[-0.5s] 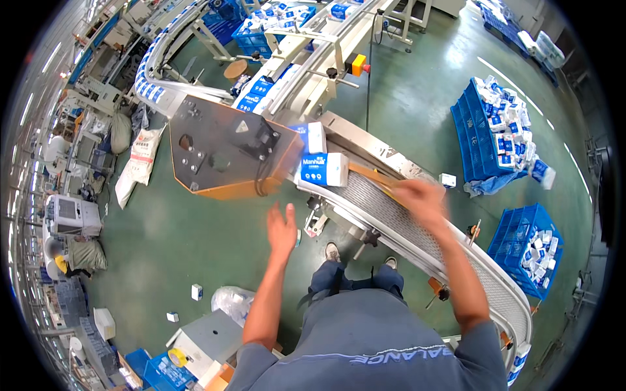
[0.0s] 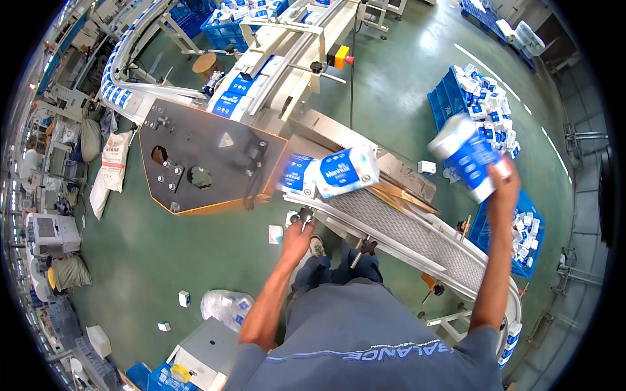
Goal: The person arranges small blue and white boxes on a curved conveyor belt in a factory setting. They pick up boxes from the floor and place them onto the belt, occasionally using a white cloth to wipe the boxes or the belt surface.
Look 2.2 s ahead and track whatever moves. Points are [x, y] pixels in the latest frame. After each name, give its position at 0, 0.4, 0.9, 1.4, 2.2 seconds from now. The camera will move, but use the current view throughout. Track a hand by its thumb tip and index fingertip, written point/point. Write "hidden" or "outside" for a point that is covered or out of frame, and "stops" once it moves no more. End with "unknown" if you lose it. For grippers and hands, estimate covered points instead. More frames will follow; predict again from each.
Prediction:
blue and white tissue pack: [468, 156] [448, 142] stops
blue and white tissue pack: [346, 171] [402, 181] [418, 215] [492, 281] hidden
left hand: [311, 223]/[308, 228] [302, 236]/[296, 249] [300, 235]/[296, 245] [366, 237]/[362, 226] [312, 221]/[302, 228]
right hand: [488, 166]/[494, 153] [400, 253]/[391, 207] [408, 262]/[416, 239] [468, 272]/[487, 261] [385, 217]/[388, 199]

